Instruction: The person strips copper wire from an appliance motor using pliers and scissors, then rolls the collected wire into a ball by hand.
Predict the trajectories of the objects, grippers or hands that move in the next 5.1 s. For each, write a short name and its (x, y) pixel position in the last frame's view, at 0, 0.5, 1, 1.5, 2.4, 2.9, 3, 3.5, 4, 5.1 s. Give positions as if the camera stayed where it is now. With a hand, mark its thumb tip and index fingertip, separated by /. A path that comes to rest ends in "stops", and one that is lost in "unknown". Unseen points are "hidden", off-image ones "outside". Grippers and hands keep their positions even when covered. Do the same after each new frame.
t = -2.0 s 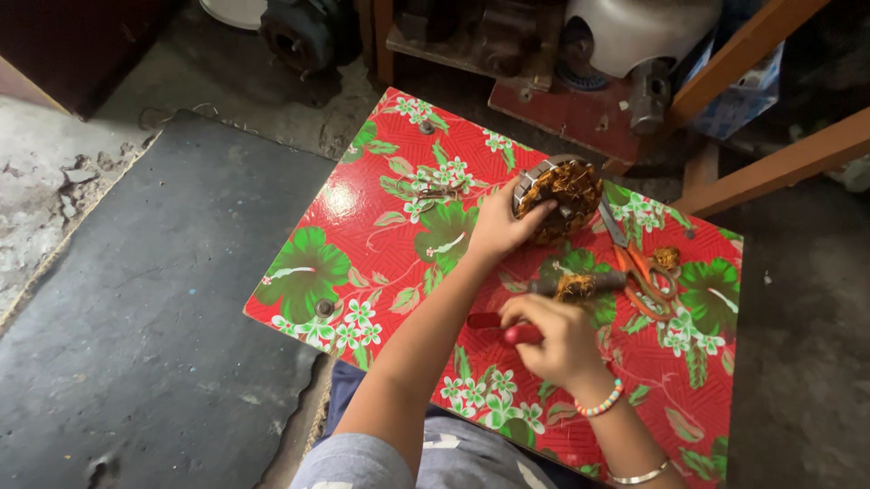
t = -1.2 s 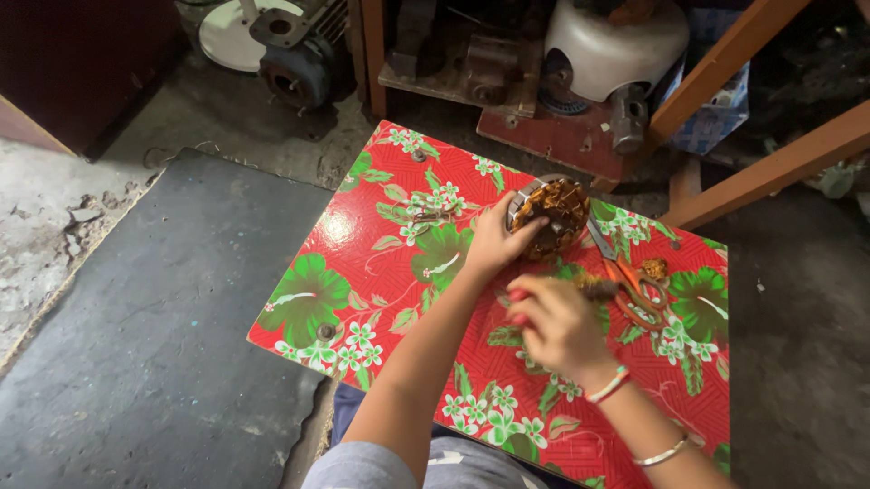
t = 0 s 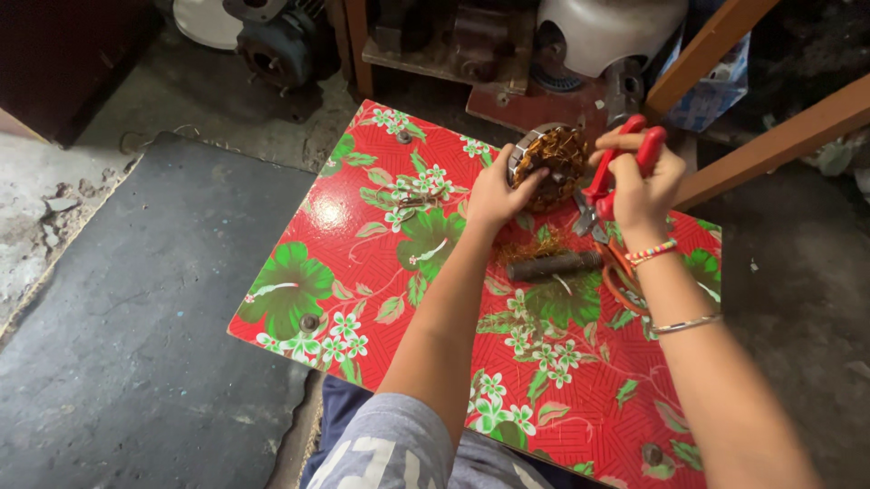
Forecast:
red-handled pliers: (612, 181) (593, 199) (533, 203) (545, 198) (575, 306) (575, 306) (575, 306) (581, 328) (588, 353) (584, 336)
left hand: (544, 172)/(525, 153) (546, 172)/(523, 149) (536, 180)/(512, 142) (537, 182)/(512, 142) (536, 184)/(531, 171) (539, 186)/(528, 172) (540, 188)/(530, 173) (538, 166)/(524, 155) (531, 173)/(526, 163) (534, 172)/(524, 167)
right hand: (621, 157)/(605, 142) (554, 221)/(581, 149) (521, 226)/(490, 219) (523, 199)/(524, 192) (537, 167)/(555, 149) (546, 164)/(553, 168) (548, 164)/(554, 170) (521, 269)/(542, 262) (568, 329)/(569, 304) (589, 203)/(597, 216)

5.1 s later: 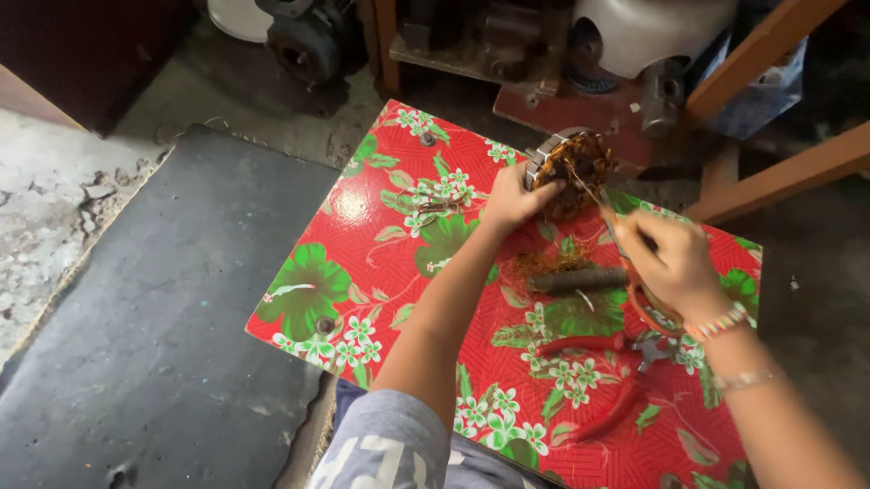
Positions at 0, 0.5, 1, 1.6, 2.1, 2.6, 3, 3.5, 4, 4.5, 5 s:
red-handled pliers: (614, 369) (614, 369) (614, 369) (614, 369) (614, 369) (614, 369) (614, 369) (614, 369) (614, 369) (592, 386) (678, 230)
right hand: (618, 225)/(627, 238) (585, 204)/(596, 194) (561, 166)/(573, 175) (558, 228)/(568, 239) (570, 221)/(584, 216) (572, 166)/(572, 171) (574, 176)/(567, 191) (559, 286)/(565, 278) (581, 369)/(565, 342) (589, 419)/(559, 357) (690, 203)/(738, 198)

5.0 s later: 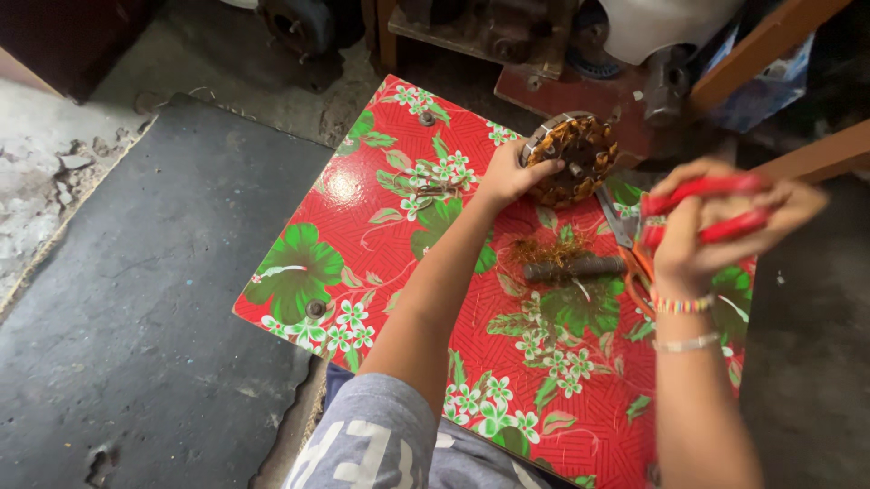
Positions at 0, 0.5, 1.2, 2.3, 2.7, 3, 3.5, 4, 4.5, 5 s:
red-handled pliers: (687, 217) (644, 131) (623, 150) (642, 125) (655, 124) (648, 126) (641, 125) (656, 161) (574, 342) (574, 342)
right hand: (692, 193)/(742, 189) (673, 116)/(701, 110) (614, 171)/(630, 104) (651, 106)/(702, 79) (757, 82)/(707, 92) (761, 73)/(729, 77) (790, 65)/(727, 97) (787, 97)/(737, 132) (589, 195)/(591, 186) (568, 147)/(577, 133)

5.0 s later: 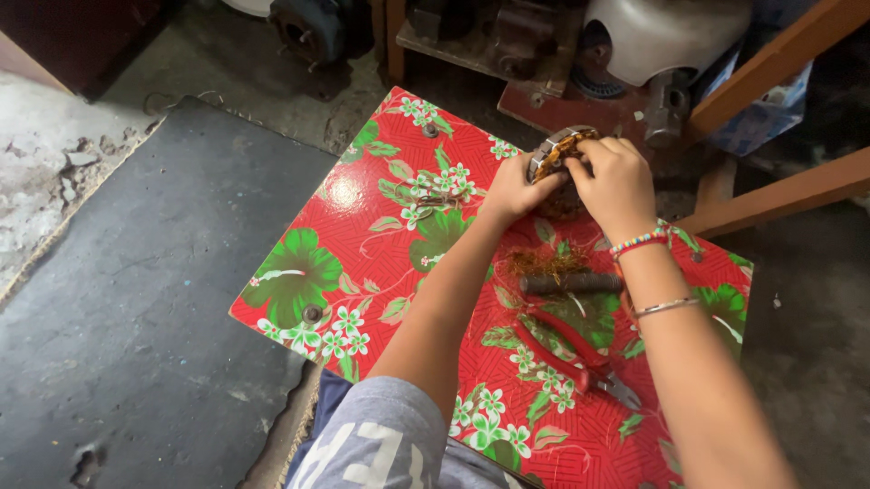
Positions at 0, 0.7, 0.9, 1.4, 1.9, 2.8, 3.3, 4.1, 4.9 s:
right hand: (571, 162)/(580, 149) (595, 165)/(597, 168) (622, 177)/(620, 175) (585, 181)/(590, 170) (575, 145)/(578, 150) (595, 220)/(588, 232) (596, 214)/(595, 202) (579, 153)/(584, 154) (580, 333)/(587, 323)

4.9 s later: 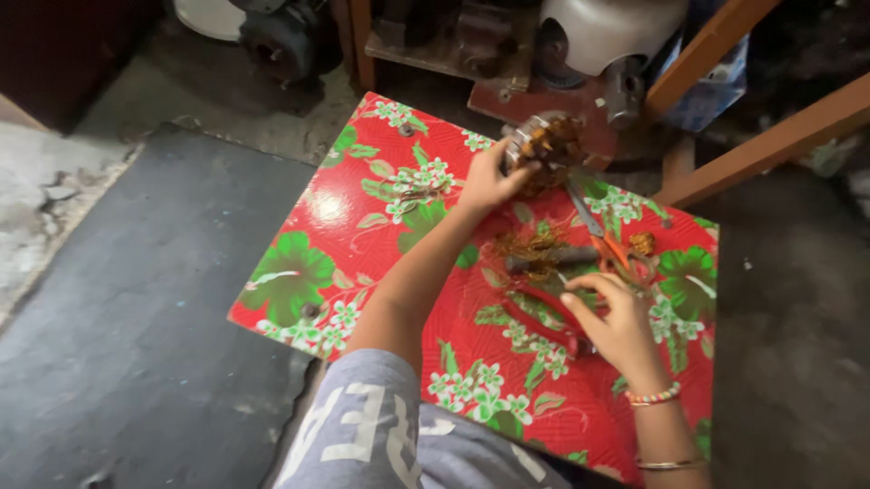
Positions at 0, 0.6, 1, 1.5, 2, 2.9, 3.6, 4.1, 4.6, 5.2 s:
motor stator with copper windings: (544, 153) (551, 223) (546, 225) (536, 230) (536, 226) (542, 212) (538, 210) (531, 208) (537, 207) (532, 194)
left hand: (534, 169)/(524, 145) (515, 224)/(538, 207) (508, 222)/(531, 201) (506, 220)/(531, 203) (503, 221)/(531, 199) (506, 215)/(527, 196) (500, 212)/(531, 188) (506, 208)/(529, 186) (501, 206)/(527, 188) (503, 197)/(527, 175)
right hand: (567, 295)/(573, 286) (591, 239)/(585, 228) (562, 233)/(552, 223) (547, 239)/(548, 235) (545, 225)/(550, 225) (539, 238)/(545, 240) (570, 232)/(570, 221) (539, 214)/(536, 206) (584, 176)/(576, 177) (533, 214)/(532, 200)

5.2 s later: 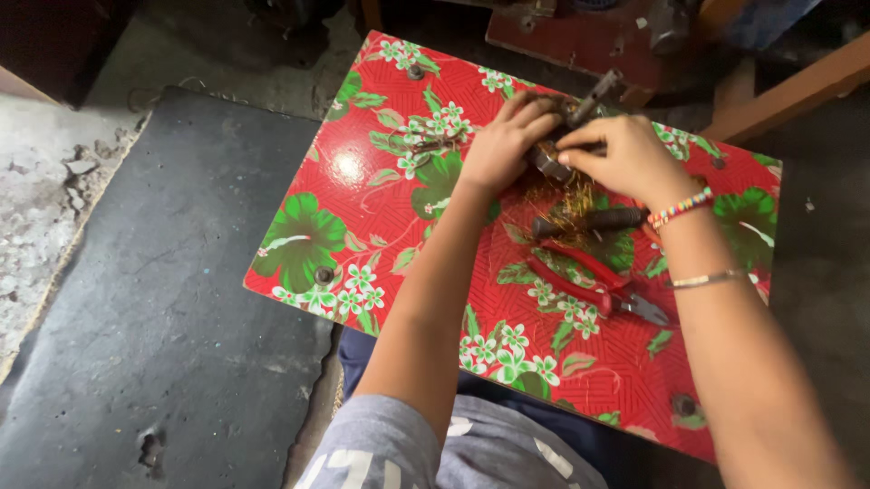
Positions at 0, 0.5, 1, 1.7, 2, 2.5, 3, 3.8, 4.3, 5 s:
motor stator with copper windings: (563, 139) (557, 130) (571, 129) (567, 123) (567, 122) (571, 127) (571, 126) (553, 107) stops
loose tangle of copper wire: (567, 212) (567, 212) (567, 212) (567, 212) (567, 212) (567, 212) (567, 212) (508, 194) (501, 199) (501, 218)
left hand: (530, 144)/(558, 116) (531, 139)/(555, 114) (534, 135)/(560, 119) (541, 131)/(560, 115) (540, 130)/(561, 113) (539, 132)/(560, 117) (541, 131)/(562, 114) (513, 120)/(531, 91) stops
right hand: (564, 161)/(564, 146) (571, 136)/(571, 135) (747, 22)/(733, 35) (578, 153)/(580, 141) (584, 139)/(590, 138) (673, 85)/(671, 87) (590, 179)/(601, 152) (518, 214)/(522, 190) (533, 184)/(567, 138) (490, 202)/(526, 137)

